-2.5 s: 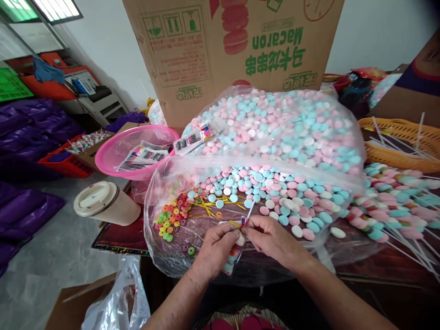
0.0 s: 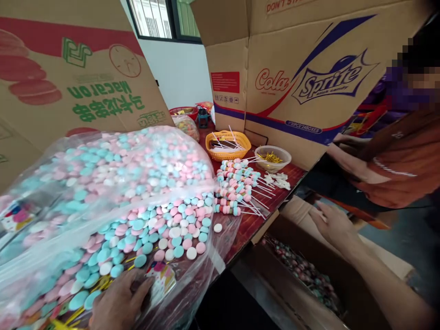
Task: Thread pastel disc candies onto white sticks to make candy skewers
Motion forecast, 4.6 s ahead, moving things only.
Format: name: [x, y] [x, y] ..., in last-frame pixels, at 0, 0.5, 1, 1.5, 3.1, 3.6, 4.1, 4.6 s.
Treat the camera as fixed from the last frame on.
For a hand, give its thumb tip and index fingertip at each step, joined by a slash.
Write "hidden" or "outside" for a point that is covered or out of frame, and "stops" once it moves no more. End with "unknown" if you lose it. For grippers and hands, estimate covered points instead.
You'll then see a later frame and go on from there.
pastel candy skewer with blue end: hidden hidden hidden hidden [215, 216] [188, 259] [199, 245] [196, 264]
clear printed candy sleeve: hidden hidden hidden [152, 287] [164, 267] [159, 291] [163, 296] [176, 300]
right hand: [311, 214]/[311, 208] [268, 174]/[272, 168] [248, 191]/[254, 197] [159, 271]/[171, 279] [244, 203]/[238, 199] [218, 233]/[212, 237] [227, 225]/[223, 232] [218, 231]/[215, 236]

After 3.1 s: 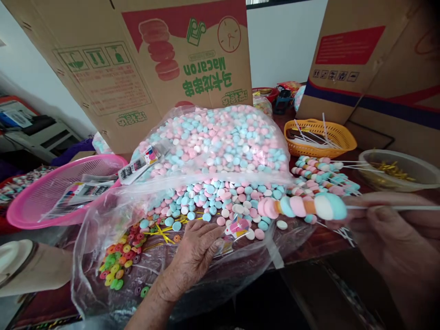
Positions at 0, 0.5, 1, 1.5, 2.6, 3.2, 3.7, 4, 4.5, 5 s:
pastel candy skewer with blue end: [306, 207] [282, 236] [294, 229] [283, 243] [250, 270] [241, 270] [218, 305] [204, 324] [215, 301] [197, 283]
clear printed candy sleeve: [236, 228] [232, 244] [236, 250] [244, 259] [227, 329] [231, 279] [217, 307] [203, 327] [214, 304] [198, 281]
left hand: [220, 241]/[229, 232] [220, 255]/[230, 245] [221, 263]/[233, 256] [230, 267]/[238, 264] [267, 278]/[257, 246] [252, 305]/[253, 286] [252, 296]/[248, 270] [251, 287]/[248, 246] [222, 276]/[227, 291] [199, 267]/[197, 288]
right hand: [367, 209]/[356, 200] [333, 228]/[326, 229] [349, 225]/[342, 231] [326, 225]/[316, 228] [260, 232]/[266, 251] [257, 237]/[269, 262] [237, 251]/[242, 263] [229, 260]/[243, 277] [233, 239]/[243, 261] [202, 267]/[208, 270]

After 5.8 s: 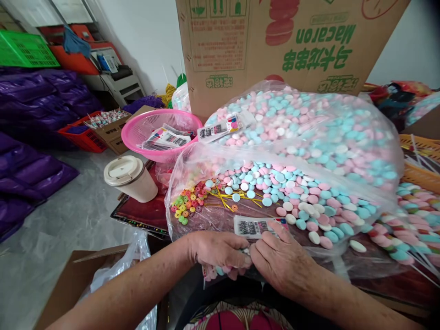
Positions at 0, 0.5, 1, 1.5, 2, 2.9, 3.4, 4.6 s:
pastel candy skewer with blue end: [224, 270] [200, 230] [224, 235] [236, 234] [245, 244] [260, 241] [280, 229] hidden
clear printed candy sleeve: [223, 270] [200, 230] [224, 236] [236, 236] [245, 246] [260, 242] [281, 226] hidden
gold twist tie: hidden hidden [236, 213] [265, 202] [245, 213] [268, 217] hidden hidden
left hand: [253, 267]/[250, 271] [207, 226]/[210, 229] [232, 214]/[234, 216] [249, 210]/[246, 216] [256, 219]/[251, 235] [271, 222]/[249, 204] [268, 229]/[281, 257] [278, 216]/[278, 221]
right hand: [256, 253]/[254, 257] [226, 195]/[227, 203] [248, 214]/[246, 223] [271, 204]/[263, 209] [253, 219]/[244, 197] [282, 224]/[273, 234] [282, 234]/[289, 256] [375, 266]/[367, 266]

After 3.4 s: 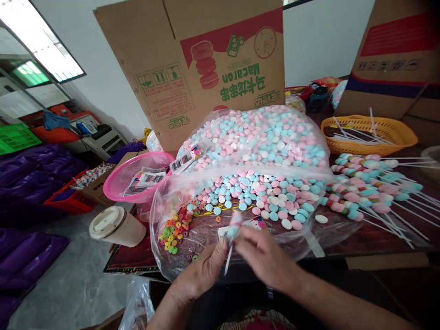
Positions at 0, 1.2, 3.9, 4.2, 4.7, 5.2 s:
pink and white candy skewer: hidden hidden [329, 229] [322, 238] [315, 239] [302, 244]
clear printed candy sleeve: hidden [254, 230] [279, 231] [273, 228] [282, 239] [278, 243]
left hand: [217, 233]/[240, 253] [249, 218]/[252, 223] [266, 232]/[275, 228] [260, 227]/[271, 224] [294, 259]/[283, 234] [294, 258]/[276, 245]
right hand: [236, 233]/[246, 249] [320, 234]/[320, 237] [395, 244]/[375, 237] [382, 258]/[362, 249] [370, 248]/[350, 245] unknown

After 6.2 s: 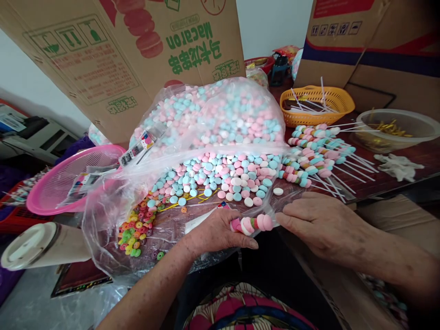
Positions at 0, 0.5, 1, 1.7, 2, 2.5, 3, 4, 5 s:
pink and white candy skewer: [249, 225] [245, 226] [244, 225] [237, 226] [240, 224] [240, 227] [242, 227] [179, 282] [165, 253]
clear printed candy sleeve: [234, 225] [227, 228] [234, 225] [228, 227] [229, 222] [237, 227] [241, 227] [179, 282] [165, 255]
left hand: [257, 245]/[241, 235] [243, 257]/[252, 214] [240, 238]/[233, 227] [236, 258]/[238, 228] [234, 228]/[229, 223] [240, 232]/[233, 223] [245, 233]/[245, 220] [197, 253]/[201, 265] [169, 227]/[173, 229]

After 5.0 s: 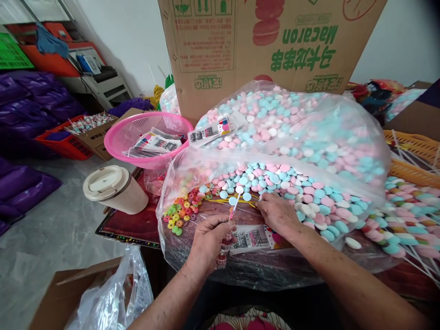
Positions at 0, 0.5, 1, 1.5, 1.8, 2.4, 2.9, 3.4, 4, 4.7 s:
pink and white candy skewer: [225, 247] [235, 247] [235, 243] [228, 244] [235, 244] [234, 246] [236, 247] [235, 243] [235, 241] [257, 258]
clear printed candy sleeve: [225, 249] [235, 249] [235, 245] [228, 246] [235, 246] [234, 248] [236, 249] [235, 245] [235, 243] [257, 260]
gold twist tie: hidden hidden hidden [249, 204] [255, 227] [249, 221] [262, 225] [241, 296] [249, 263] [258, 229]
left hand: [235, 222]/[234, 225] [244, 222]/[241, 223] [244, 219]/[242, 220] [238, 219]/[235, 221] [246, 217]/[243, 221] [245, 222]/[241, 223] [245, 218]/[243, 221] [242, 217]/[238, 220] [243, 220]/[239, 221] [266, 236]/[273, 246]
right hand: [261, 205]/[259, 212] [255, 204]/[255, 208] [273, 204]/[272, 211] [255, 202]/[253, 207] [272, 201]/[265, 201] [258, 221]/[254, 226] [263, 225]/[259, 229] [262, 233]/[261, 242] [253, 295]/[256, 313] [269, 234]/[275, 245]

